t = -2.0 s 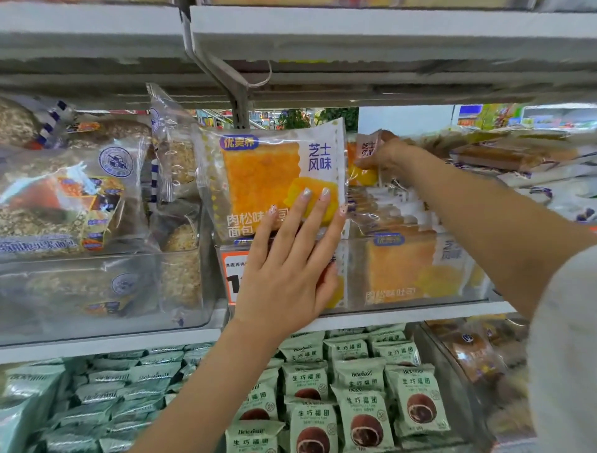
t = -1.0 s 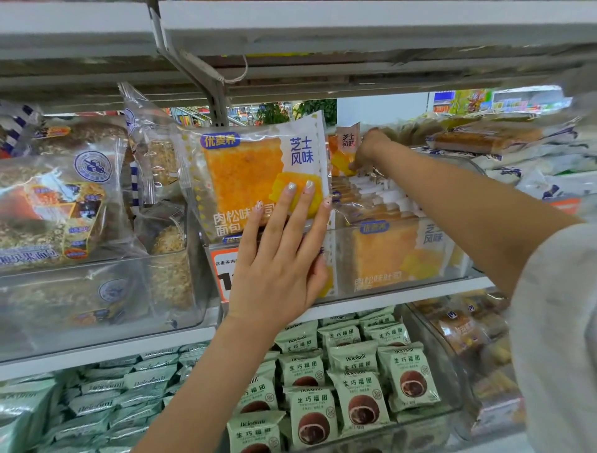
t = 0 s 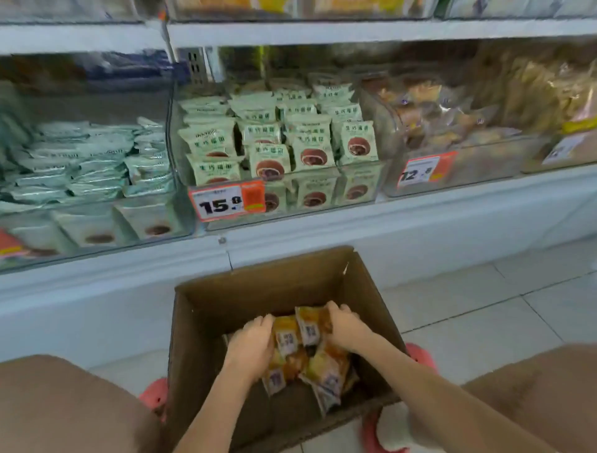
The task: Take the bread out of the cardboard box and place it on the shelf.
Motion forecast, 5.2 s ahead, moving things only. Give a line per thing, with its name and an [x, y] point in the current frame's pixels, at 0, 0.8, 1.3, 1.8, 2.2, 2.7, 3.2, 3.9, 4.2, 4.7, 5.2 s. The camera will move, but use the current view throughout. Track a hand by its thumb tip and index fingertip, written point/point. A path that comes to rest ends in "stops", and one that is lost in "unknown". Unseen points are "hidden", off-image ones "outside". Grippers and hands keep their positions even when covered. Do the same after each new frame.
orange toast bread packet: [326, 364] [323, 366] [305, 390] [270, 342] [274, 379] [288, 332] outside outside outside outside outside
left hand: [272, 331]/[274, 312] [246, 382]/[248, 359] [271, 390]/[255, 375] [249, 340]/[251, 333] [278, 328]/[274, 323] [279, 335]/[269, 325] outside outside outside outside [286, 283]/[295, 266]
right hand: [328, 329]/[324, 304] [321, 376]/[330, 323] [310, 384]/[313, 370] [300, 369]/[296, 353] [277, 330]/[272, 320] [309, 318]/[304, 294] outside outside outside outside [332, 270]/[322, 251]

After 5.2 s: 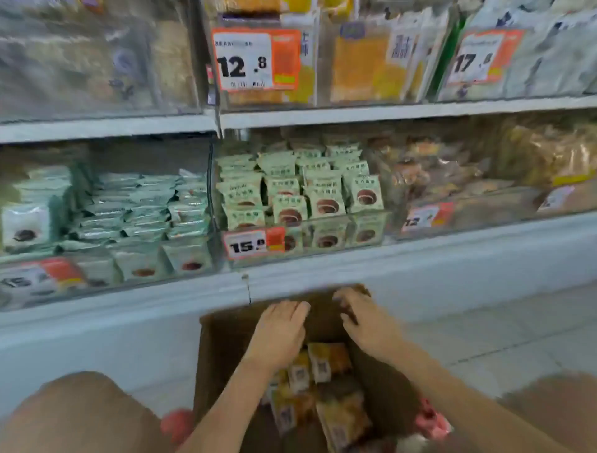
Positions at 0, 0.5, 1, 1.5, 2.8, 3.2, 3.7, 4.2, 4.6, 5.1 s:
orange toast bread packet: [343, 420] [343, 420] [344, 435] [327, 406] outside outside outside outside stops
left hand: [302, 323]/[310, 308] [264, 433]/[266, 431] [266, 446]/[269, 445] [279, 441]/[277, 429] [297, 34]/outside [298, 47]/outside [298, 51]/outside [300, 134]/[312, 92] [282, 378]/[287, 349] [265, 416]/[264, 394]
right hand: [343, 313]/[334, 295] [347, 406]/[340, 385] [358, 439]/[341, 400] [326, 414]/[327, 400] outside outside outside [424, 101]/[418, 87] [323, 367]/[321, 372] [329, 374]/[316, 342]

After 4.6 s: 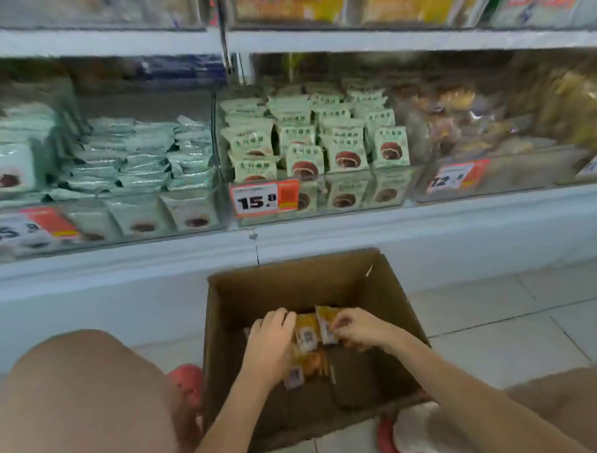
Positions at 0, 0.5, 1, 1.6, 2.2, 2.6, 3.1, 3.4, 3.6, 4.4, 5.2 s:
orange toast bread packet: [331, 324] [330, 322] [326, 325] [302, 307] [474, 26] outside outside outside outside stops
left hand: [291, 334]/[296, 306] [272, 368]/[271, 348] [289, 376]/[286, 362] [294, 315]/[288, 301] [269, 5]/[262, 11] outside outside outside outside [272, 340]/[269, 342] [294, 361]/[288, 347]
right hand: [333, 325]/[331, 329] [335, 331]/[323, 301] [310, 340]/[332, 307] [327, 286]/[338, 276] [523, 8]/[511, 3] outside outside outside outside [321, 356]/[328, 316] [302, 345]/[331, 322]

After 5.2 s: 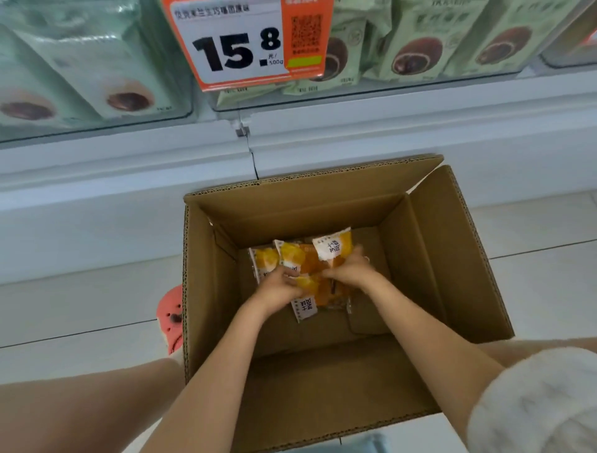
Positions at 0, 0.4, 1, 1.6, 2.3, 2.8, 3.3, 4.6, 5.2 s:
orange toast bread packet: [319, 296] [319, 296] [319, 296] [319, 296] [319, 296] [319, 296] [319, 296] [325, 291] [334, 319]
left hand: [308, 291]/[301, 274] [314, 270]/[305, 253] unknown
right hand: [318, 272]/[353, 245] [327, 246]/[383, 216] unknown

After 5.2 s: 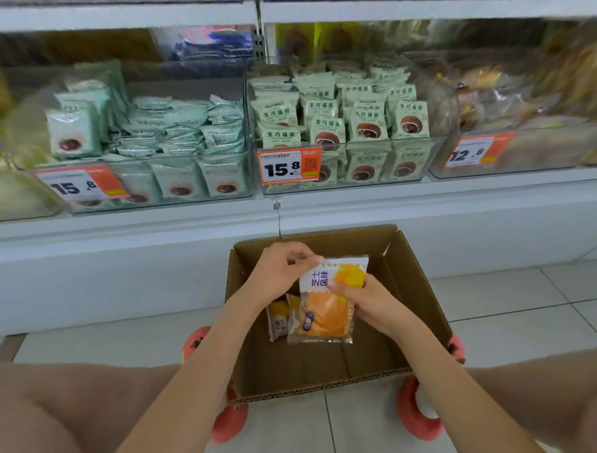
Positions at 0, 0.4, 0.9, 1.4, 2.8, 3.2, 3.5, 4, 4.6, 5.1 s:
orange toast bread packet: [326, 301] [327, 285] [335, 278] [329, 263] outside outside outside stops
orange toast bread packet: [294, 313] [294, 313] [294, 313] [294, 313] [294, 313] [294, 313] [294, 313] [294, 313] [312, 310] [315, 288]
left hand: [320, 256]/[321, 264] [309, 261]/[305, 253] [323, 297]/[322, 279] [277, 236]/[298, 247] outside outside [363, 105]/[380, 76] [284, 330]/[284, 320] [300, 321]/[297, 321] [326, 263]/[326, 266]
right hand: [326, 283]/[319, 274] [335, 269]/[326, 261] [360, 241]/[355, 247] [373, 242]/[371, 260] outside outside outside [332, 316]/[338, 298] [319, 321]/[327, 299] [315, 295]/[313, 272]

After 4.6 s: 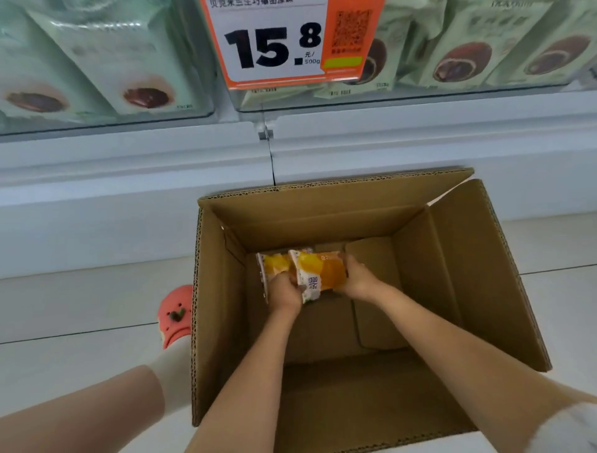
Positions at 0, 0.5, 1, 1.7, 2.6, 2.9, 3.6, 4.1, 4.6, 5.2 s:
orange toast bread packet: [319, 272] [329, 275] [578, 92] hidden hidden hidden hidden hidden hidden hidden
orange toast bread packet: [275, 267] [275, 267] [275, 267] [275, 267] [275, 267] [275, 267] [275, 267] [290, 285] [310, 296] [358, 220]
left hand: [303, 284]/[298, 282] [353, 240]/[351, 245] unknown
right hand: [328, 287]/[338, 255] [329, 284]/[326, 242] unknown

